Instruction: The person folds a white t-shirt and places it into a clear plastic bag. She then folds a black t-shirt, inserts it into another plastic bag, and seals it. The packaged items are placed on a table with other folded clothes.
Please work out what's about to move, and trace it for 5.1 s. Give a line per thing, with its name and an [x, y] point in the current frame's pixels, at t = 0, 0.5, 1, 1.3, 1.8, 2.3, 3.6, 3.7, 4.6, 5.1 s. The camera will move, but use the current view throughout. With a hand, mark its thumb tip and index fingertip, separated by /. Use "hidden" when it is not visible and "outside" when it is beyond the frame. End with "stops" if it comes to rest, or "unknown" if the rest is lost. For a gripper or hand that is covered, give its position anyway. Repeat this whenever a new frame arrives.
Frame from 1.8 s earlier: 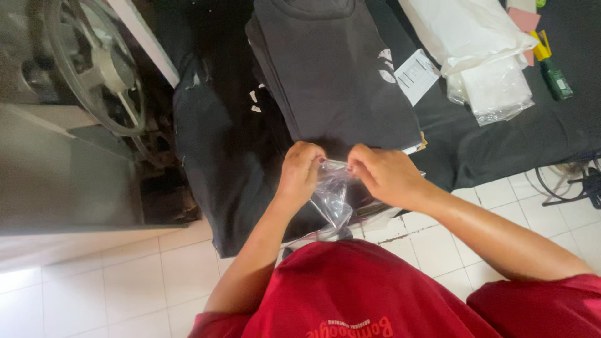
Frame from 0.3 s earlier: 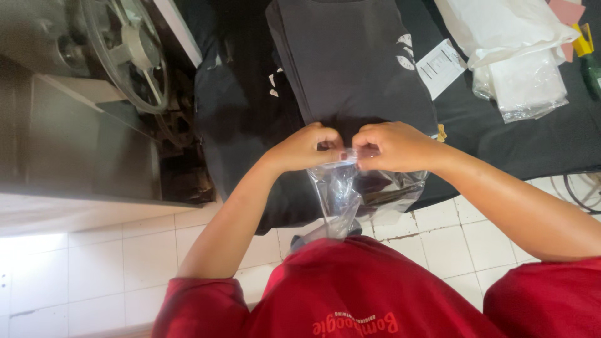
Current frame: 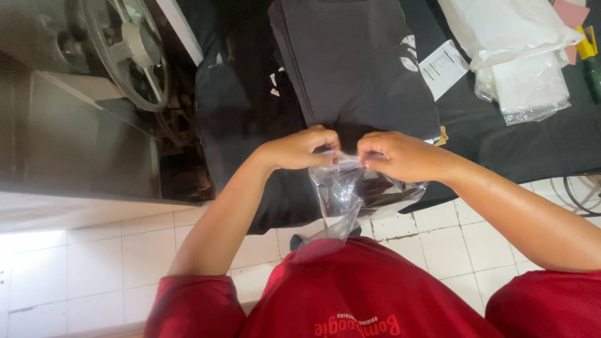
clear plastic bag: [355, 194] [354, 192] [353, 193] [353, 192] [362, 186] [372, 178] [374, 182] [374, 183] [364, 205] [393, 205]
left hand: [335, 165]/[336, 155] [334, 144]/[334, 141] [333, 142]/[338, 141] [338, 139]/[341, 135] [341, 147]/[339, 144] [332, 152]/[331, 149] [395, 159]/[387, 154] [391, 164]/[385, 156] [398, 178]/[384, 181] [399, 186]/[384, 187]
right hand: [364, 169]/[363, 165] [350, 160]/[351, 154] [359, 163]/[359, 158] [372, 163]/[372, 156] [397, 161]/[404, 161] [408, 154]/[403, 156] [408, 164]/[404, 160] [406, 166]/[401, 162] [422, 191]/[418, 184] [424, 193]/[421, 185]

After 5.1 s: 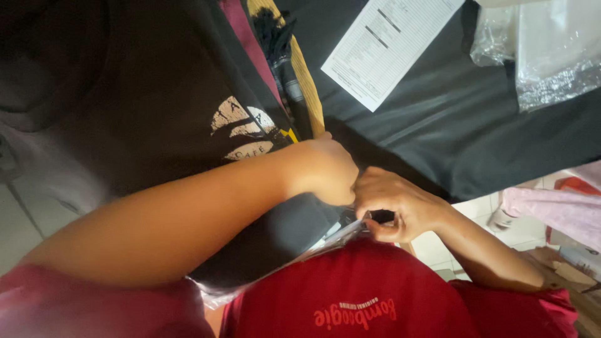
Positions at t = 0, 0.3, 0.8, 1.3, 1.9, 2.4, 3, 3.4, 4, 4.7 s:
clear plastic bag: [329, 242] [345, 229] [222, 290] [302, 235] [305, 224] [315, 239] [298, 238] [304, 222] [304, 208] [301, 215]
left hand: [345, 198]/[330, 191] [348, 211]/[340, 204] [353, 215]/[338, 203] [349, 183]/[334, 171] [348, 181]/[327, 166] [334, 209]/[314, 196] [411, 129]/[371, 125] [475, 92]/[402, 79] [314, 184]/[298, 120] [323, 180]/[307, 102]
right hand: [371, 221]/[363, 219] [369, 205]/[361, 204] [363, 194]/[365, 190] [360, 171]/[364, 162] [358, 168]/[356, 165] [354, 192]/[346, 186] [352, 158]/[352, 152] [365, 157]/[363, 154] [346, 158]/[344, 154] [333, 169]/[330, 166]

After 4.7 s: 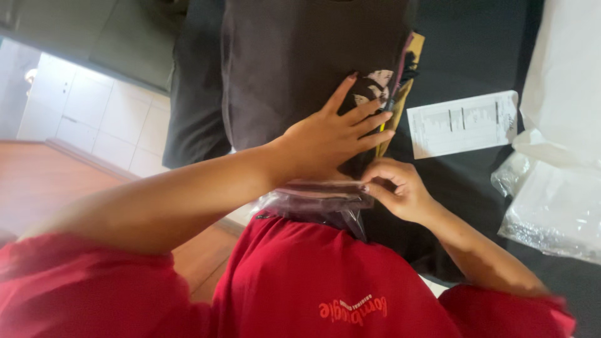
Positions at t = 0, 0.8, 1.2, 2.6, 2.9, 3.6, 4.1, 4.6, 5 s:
clear plastic bag: [315, 202] [326, 179] [306, 184] [314, 192] [311, 190] [311, 189] [309, 201] [315, 193] [325, 196]
white paper receipt: [462, 124] [462, 124] [462, 124] [481, 118] [471, 99] [478, 129] [336, 78] [333, 70] [336, 66]
left hand: [355, 187]/[392, 132] [383, 103]/[413, 78] [262, 122]/[262, 116] [293, 144]/[291, 137] [292, 153]/[293, 143] [285, 142]/[284, 130] [291, 138]/[289, 129] [302, 141]/[298, 137] [313, 170]/[301, 163]
right hand: [363, 189]/[364, 186] [395, 141]/[401, 139] [349, 154]/[345, 151] [471, 125]/[465, 154] [486, 117]/[490, 121] [462, 124]/[474, 124] [336, 143]/[345, 88] [321, 127]/[322, 71] [326, 128]/[325, 74]

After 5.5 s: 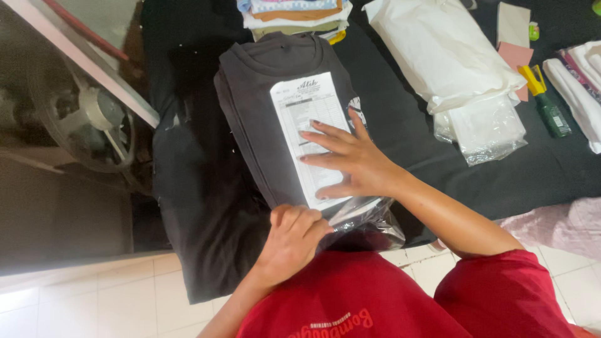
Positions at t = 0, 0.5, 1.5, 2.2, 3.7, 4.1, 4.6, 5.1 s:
clear plastic bag: [359, 223] [359, 224] [355, 221] [358, 224] [356, 227] [343, 220] [335, 225] [341, 223]
left hand: [329, 231]/[327, 229] [325, 227]/[323, 222] [316, 215]/[320, 207] [323, 215]/[319, 203] [324, 222]/[322, 210] [319, 203]/[323, 197] [315, 197]/[311, 197] [304, 207]/[305, 202]
right hand: [323, 199]/[308, 166] [364, 199]/[366, 187] [356, 202]/[346, 183] [351, 203]/[339, 190] [349, 208]/[343, 200] [344, 192]/[340, 188] [339, 190]/[335, 183] [346, 194]/[338, 186]

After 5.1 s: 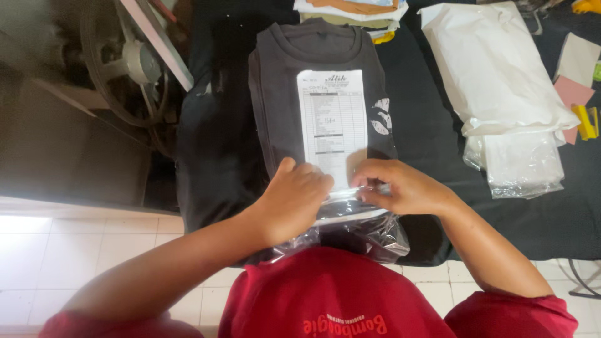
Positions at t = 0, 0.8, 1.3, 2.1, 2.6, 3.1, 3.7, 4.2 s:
clear plastic bag: [349, 225] [355, 219] [358, 221] [357, 221] [359, 217] [349, 215] [335, 214] [343, 214]
white paper receipt: [333, 131] [335, 135] [343, 138] [333, 143] [343, 143] [334, 135] stops
left hand: [316, 201]/[318, 196] [316, 201]/[319, 197] [312, 209]/[318, 200] [313, 216]/[332, 196] [313, 208]/[319, 202] [318, 182]/[320, 179] [306, 175]/[299, 166] [289, 191]/[286, 183]
right hand: [361, 198]/[355, 188] [370, 163]/[371, 158] [365, 176]/[368, 178] [324, 204]/[296, 152] [337, 167]/[324, 125] [371, 162]/[371, 150] [386, 182]/[389, 176] [350, 155]/[343, 143]

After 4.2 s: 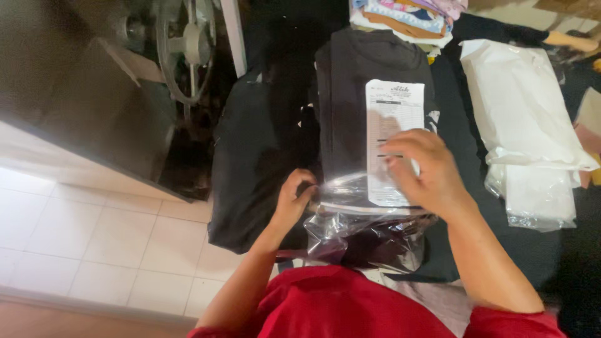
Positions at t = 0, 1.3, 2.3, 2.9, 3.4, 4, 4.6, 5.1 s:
clear plastic bag: [364, 221] [374, 227] [379, 222] [378, 218] [364, 215] [359, 211] [357, 222] [358, 234]
left hand: [315, 191]/[314, 183] [328, 196]/[327, 189] [326, 188]/[326, 183] [342, 199]/[344, 186] [343, 159]/[347, 159] [338, 160]/[340, 156] [357, 167]/[367, 150] [388, 189]/[406, 169]
right hand: [393, 161]/[388, 150] [320, 191]/[317, 189] [334, 185]/[331, 176] [421, 167]/[413, 159] [411, 200]/[415, 193] [402, 193]/[404, 190] [405, 200]/[404, 196] [388, 203]/[394, 203]

